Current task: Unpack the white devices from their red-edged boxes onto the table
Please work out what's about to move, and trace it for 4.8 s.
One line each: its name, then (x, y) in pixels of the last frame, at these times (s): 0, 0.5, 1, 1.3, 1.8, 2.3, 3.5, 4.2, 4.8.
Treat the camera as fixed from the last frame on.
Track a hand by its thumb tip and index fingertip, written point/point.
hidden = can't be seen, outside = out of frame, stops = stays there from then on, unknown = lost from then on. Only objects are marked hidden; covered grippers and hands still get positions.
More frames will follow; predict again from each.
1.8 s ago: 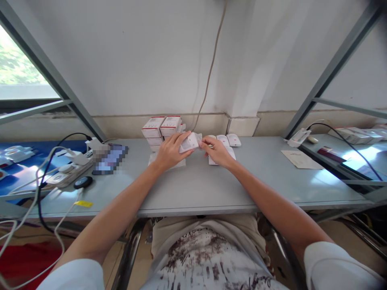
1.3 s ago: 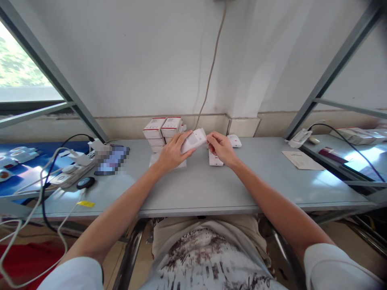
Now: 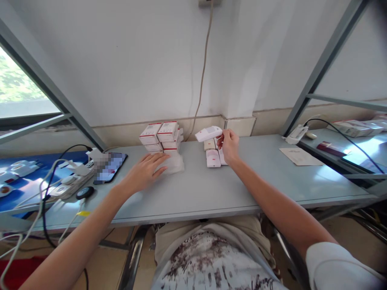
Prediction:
white device: (209, 133) (210, 134) (209, 136) (208, 136) (206, 139) (199, 143) (242, 157) stops
left hand: (165, 167)/(171, 157) (171, 169)/(175, 157) (177, 177)/(178, 161) (179, 177)/(182, 165) (183, 172)/(183, 154) (200, 159)/(193, 140) (188, 154)/(187, 147) (186, 154)/(183, 158) (187, 160)/(181, 164)
right hand: (222, 128)/(223, 137) (222, 129)/(223, 138) (220, 130)/(221, 139) (219, 130)/(220, 139) (218, 129)/(220, 139) (210, 132)/(210, 140) (231, 153)/(240, 154) unknown

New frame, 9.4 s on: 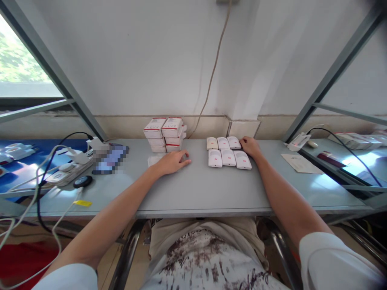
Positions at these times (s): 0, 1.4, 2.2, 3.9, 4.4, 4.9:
white device: (242, 160) (242, 160) (242, 160) hidden (247, 161) (253, 158)
left hand: (191, 161)/(188, 158) (191, 161)/(188, 158) (190, 161)/(188, 158) (182, 159)/(178, 163) (182, 161)/(180, 161) (185, 155)/(184, 156)

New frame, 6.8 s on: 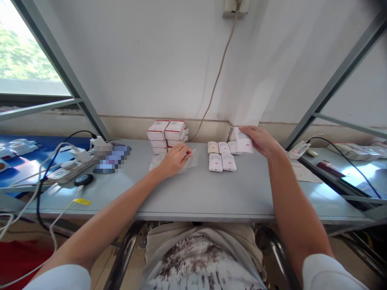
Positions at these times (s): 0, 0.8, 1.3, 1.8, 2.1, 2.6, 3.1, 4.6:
white device: (244, 141) (201, 150) (201, 151) (200, 149) (197, 150) (186, 162) (191, 159) (197, 150)
clear plastic sleeve: (186, 159) (183, 158) (189, 157) (193, 151) (194, 151) (186, 164) (193, 157) (198, 150)
left hand: (190, 154)/(190, 156) (190, 151)/(190, 152) (190, 151)/(189, 152) (196, 156)/(199, 147) (198, 158)/(195, 142) (187, 141)/(197, 147) (192, 146)/(202, 158) (196, 158)/(194, 143)
right hand: (238, 130)/(237, 136) (204, 138)/(211, 140) (200, 142)/(207, 142) (203, 140)/(211, 143) (201, 141)/(207, 143) (192, 153)/(195, 152) (203, 143)/(206, 148) (208, 137)/(205, 153)

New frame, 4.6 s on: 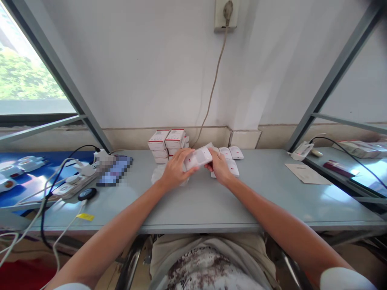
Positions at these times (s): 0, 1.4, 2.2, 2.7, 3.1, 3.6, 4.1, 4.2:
white device: (198, 158) (209, 151) (220, 144) (215, 152) (214, 150) hidden hidden hidden
clear plastic sleeve: (200, 157) (211, 150) (222, 144) (216, 151) (216, 149) hidden hidden hidden
red-edged white box: (175, 137) (193, 143) (185, 151) (188, 154) (190, 154) (191, 155) (191, 158) (192, 161)
left hand: (198, 166)/(195, 151) (192, 160)/(182, 149) (187, 157)/(187, 145) (189, 159)/(194, 150) (193, 162)/(194, 150) (196, 163)/(193, 148) (200, 164)/(191, 146) (201, 165)/(190, 147)
right hand: (209, 144)/(207, 160) (220, 141)/(218, 153) (232, 141)/(229, 148) (225, 144)/(225, 151) (225, 141)/(223, 151) (206, 150)/(202, 157) (204, 153)/(204, 155) (204, 153)/(203, 155)

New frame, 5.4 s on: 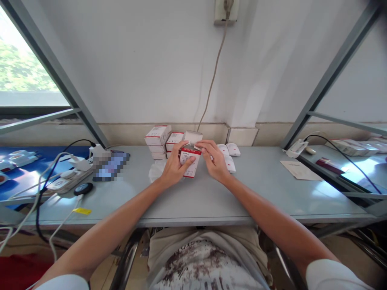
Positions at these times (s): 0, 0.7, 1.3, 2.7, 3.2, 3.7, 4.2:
left hand: (193, 158)/(186, 142) (197, 161)/(188, 154) (198, 163)/(193, 148) (196, 163)/(193, 148) (192, 160)/(195, 156) (192, 159)/(192, 151) (193, 160)/(192, 148)

